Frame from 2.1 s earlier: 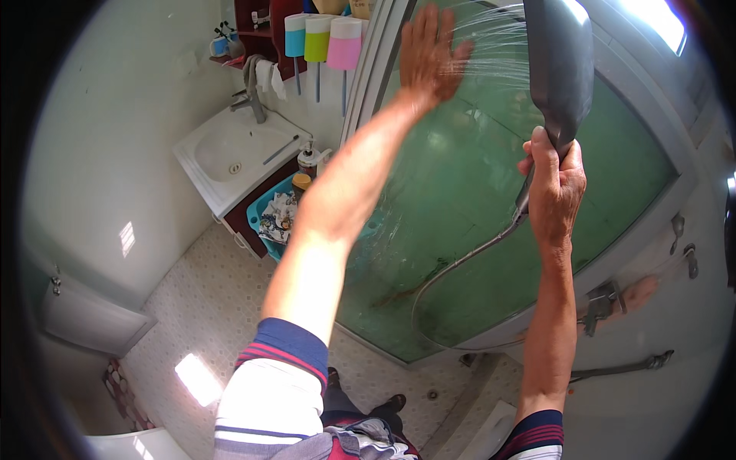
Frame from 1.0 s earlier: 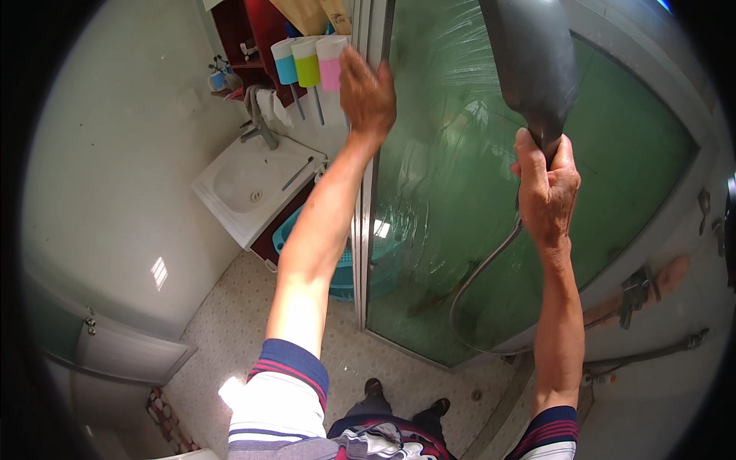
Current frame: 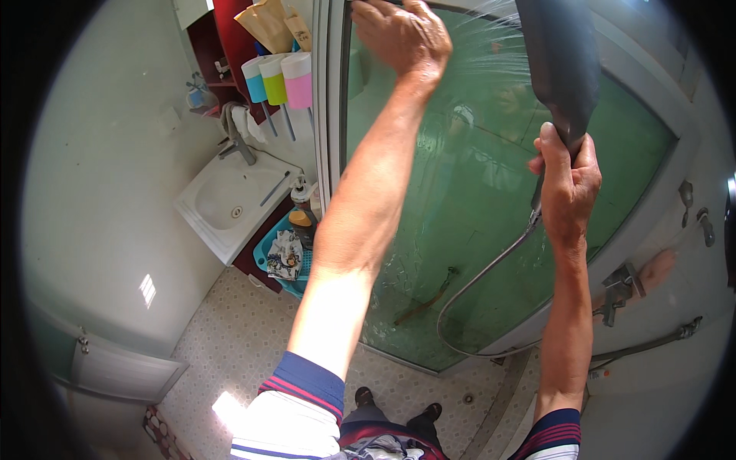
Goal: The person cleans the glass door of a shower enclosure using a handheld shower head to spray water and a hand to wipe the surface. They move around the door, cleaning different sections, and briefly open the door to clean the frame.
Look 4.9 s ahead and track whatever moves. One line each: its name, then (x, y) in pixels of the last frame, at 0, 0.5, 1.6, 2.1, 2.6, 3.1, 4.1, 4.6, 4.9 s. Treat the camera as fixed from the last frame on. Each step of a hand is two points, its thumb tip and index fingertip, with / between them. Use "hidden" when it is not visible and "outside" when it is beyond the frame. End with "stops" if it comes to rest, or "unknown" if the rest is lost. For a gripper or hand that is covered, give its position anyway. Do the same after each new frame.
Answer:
dark gray handheld shower head: (562, 69) (586, 82) (430, 154) (407, 167) (414, 206) (389, 227) (386, 271) (394, 276) (394, 256)
left hand: (417, 4)/(384, 3) (527, 111)/(542, 77) (355, 242)/(344, 221) (360, 179)/(329, 157) (360, 224)/(336, 216) (338, 260)/(342, 255) (340, 241)/(350, 242) (336, 280)/(343, 284) (325, 182)/(329, 177)
right hand: (551, 125)/(548, 133) (567, 139)/(561, 144) (425, 209)/(429, 209) (406, 221)/(409, 220) (415, 257)/(426, 255) (397, 273)/(404, 272) (392, 301)/(404, 299) (398, 309)/(408, 309) (399, 297)/(410, 284)

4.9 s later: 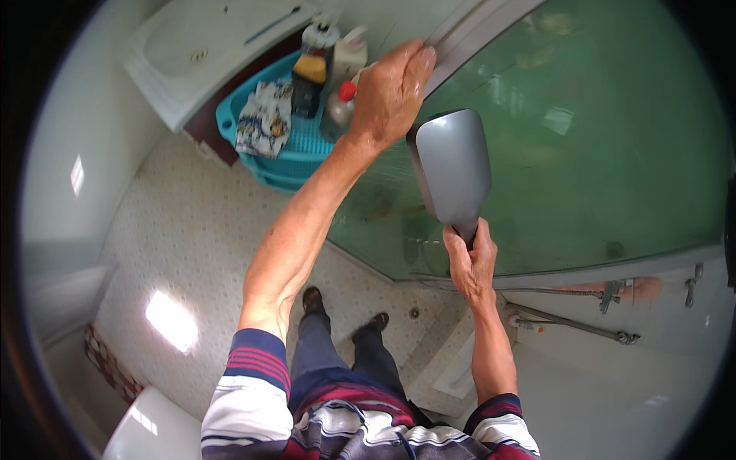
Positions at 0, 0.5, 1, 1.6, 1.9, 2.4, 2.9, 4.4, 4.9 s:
dark gray handheld shower head: (454, 178) (548, 144) (512, 143) (500, 174) (475, 183) (461, 196) (503, 205) (520, 245) (546, 274)
right hand: (450, 232)/(460, 218) (524, 206)/(525, 196) (494, 199)/(495, 191) (482, 230)/(485, 220) (461, 234)/(465, 227) (450, 238)/(453, 237) (482, 253)/(483, 248) (502, 279)/(509, 272) (521, 299)/(523, 290)

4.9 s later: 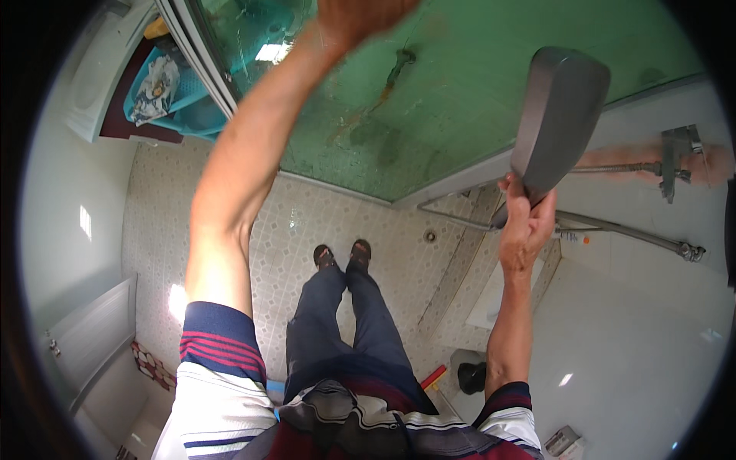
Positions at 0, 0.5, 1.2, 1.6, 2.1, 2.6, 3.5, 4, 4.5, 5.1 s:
dark gray handheld shower head: (555, 136) (497, 141) (405, 157) (412, 186) (397, 215) (407, 213) (370, 210) (368, 187) (396, 204) (355, 200)
left hand: outside (401, 192)/(404, 171) (439, 224)/(427, 224) (434, 243)/(424, 248) (415, 261)/(407, 259) (422, 258)/(415, 257) (378, 244)/(373, 250) (375, 222)/(370, 227) (384, 233)/(380, 227) (364, 232)/(358, 235)
right hand: (519, 188)/(523, 172) (454, 205)/(470, 194) (522, 118)/(541, 84) (484, 161)/(467, 143) (444, 180)/(424, 174) (485, 179)/(493, 171) (437, 182)/(450, 171) (426, 167)/(433, 159) (406, 189)/(401, 177) (398, 203)/(386, 196)

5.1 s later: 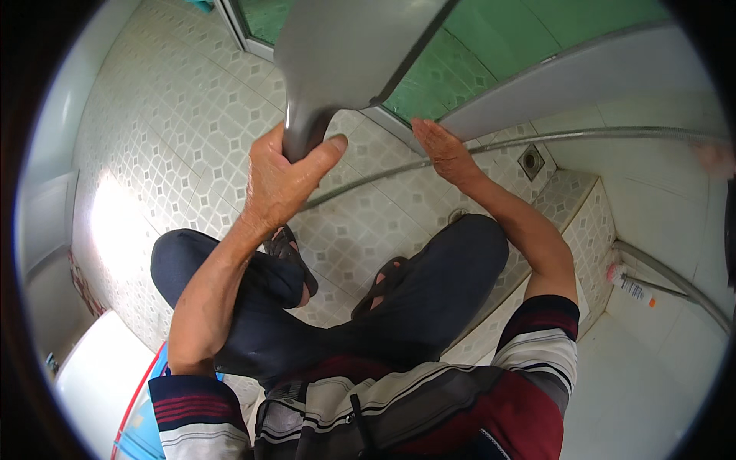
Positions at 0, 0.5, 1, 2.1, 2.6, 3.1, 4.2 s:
dark gray handheld shower head: (345, 52) (295, 132) (314, 59) outside outside outside hidden
left hand: (339, 145)/(321, 152) (338, 181)/(337, 192) (351, 159)/(340, 172) (348, 129)/(331, 130) (369, 128)/(350, 112) (466, 109)/(440, 48) unknown
right hand: (433, 146)/(417, 125) (421, 153)/(405, 137) unknown

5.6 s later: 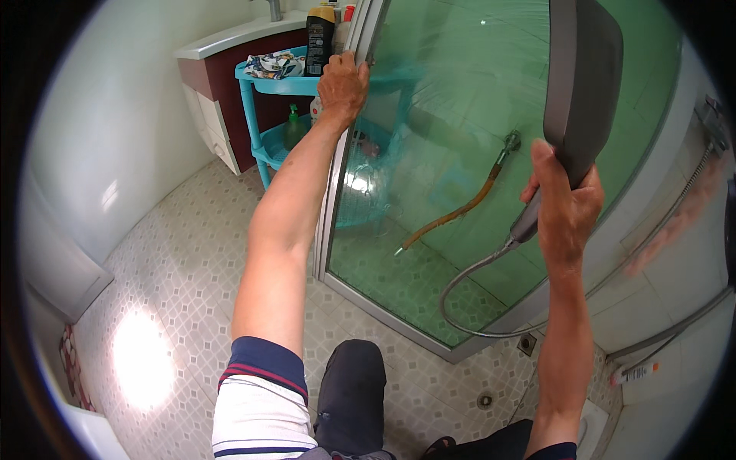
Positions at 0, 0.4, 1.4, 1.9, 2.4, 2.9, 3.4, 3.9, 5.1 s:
dark gray handheld shower head: (578, 103) (564, 117) (525, 84) (536, 108) (532, 118) (496, 126) (465, 125) (449, 141) (430, 202)
left hand: (365, 69)/(353, 56) (358, 95)/(362, 76) (385, 66)/(382, 42) (376, 68)/(373, 51) (349, 110)/(359, 92) (339, 161)/(342, 137) (352, 184)/(328, 170) (364, 153)/(334, 144) (350, 215)/(324, 218)
right hand: (542, 141)/(543, 150) (527, 167)/(530, 172) (496, 135)/(506, 138) (510, 154)/(516, 155) (507, 166)/(512, 164) (474, 178)/(481, 172) (445, 181)/(454, 172) (437, 192)/(445, 187) (424, 242)/(433, 239)

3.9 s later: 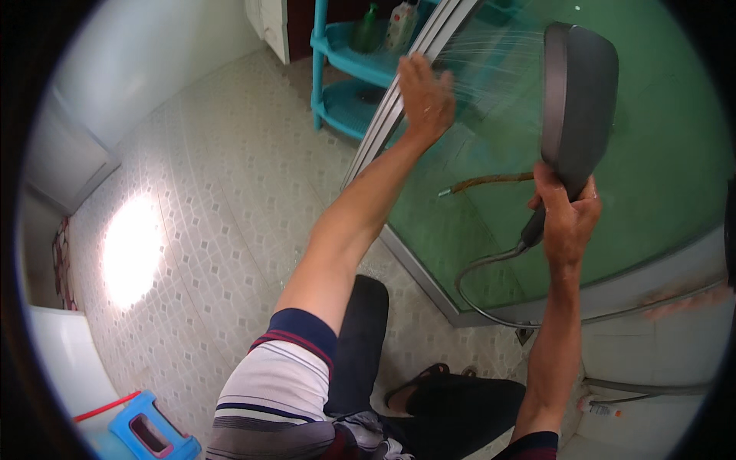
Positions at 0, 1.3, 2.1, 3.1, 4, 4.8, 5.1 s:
dark gray handheld shower head: (576, 121) (511, 167) (512, 172) (502, 174) (491, 219) (506, 236) (509, 244)
left hand: (446, 82)/(414, 60) (403, 141)/(371, 136) (409, 154)/(387, 157) (385, 192)/(369, 184) (373, 198)/(365, 195) (437, 271)/(418, 268) (411, 242)/(397, 241)
right hand: (543, 168)/(548, 166) (490, 208)/(498, 207) (493, 211)/(500, 208) (489, 214)/(496, 210) (485, 260)/(495, 246) (496, 276)/(507, 262) (502, 283)/(514, 269)

